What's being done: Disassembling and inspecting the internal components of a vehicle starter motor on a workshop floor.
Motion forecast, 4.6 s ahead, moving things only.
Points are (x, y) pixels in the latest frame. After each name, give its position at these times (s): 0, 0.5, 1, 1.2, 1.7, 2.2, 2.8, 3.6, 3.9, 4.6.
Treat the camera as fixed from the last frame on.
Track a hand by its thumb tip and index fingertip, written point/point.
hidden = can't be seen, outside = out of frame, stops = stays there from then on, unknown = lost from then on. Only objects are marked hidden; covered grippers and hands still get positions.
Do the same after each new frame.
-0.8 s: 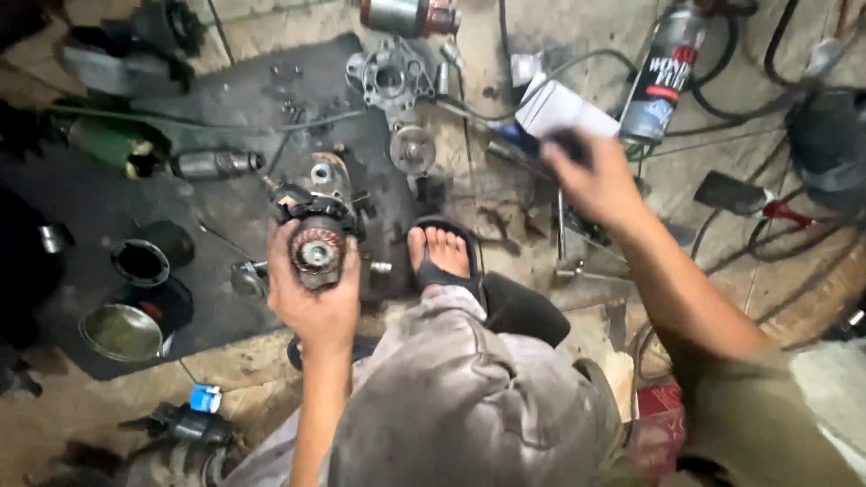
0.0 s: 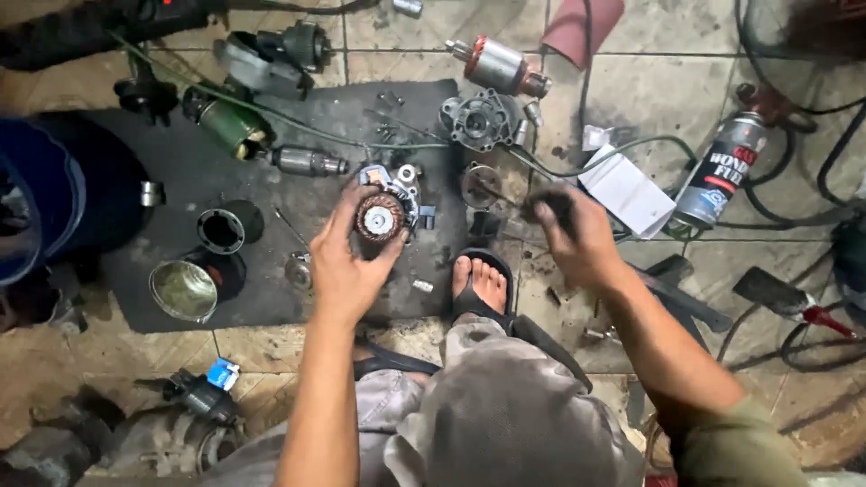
starter motor assembly with exposed copper armature: (383, 214) (374, 210) (382, 211) (386, 207) (361, 216) (344, 220) (315, 225) (330, 249) (331, 265) (311, 363)
thin dark screwdriver: (511, 202) (399, 184) (389, 186) (394, 181) (408, 188) (537, 234) hidden hidden hidden hidden
left hand: (402, 236)/(374, 193) (398, 237)/(369, 190) (398, 237)/(368, 191) (400, 236)/(368, 189) (381, 246)/(338, 186) (414, 252)/(350, 174) (438, 237)/(384, 163) (409, 246)/(346, 169) (412, 246)/(366, 162) outside
right hand: (530, 208)/(528, 203) (440, 180)/(432, 174) (425, 199)/(422, 189) (434, 196)/(431, 188) (426, 187)/(420, 175) (542, 255)/(556, 235) (422, 210)/(415, 166) (433, 196)/(435, 152) (423, 248)/(391, 206) unknown

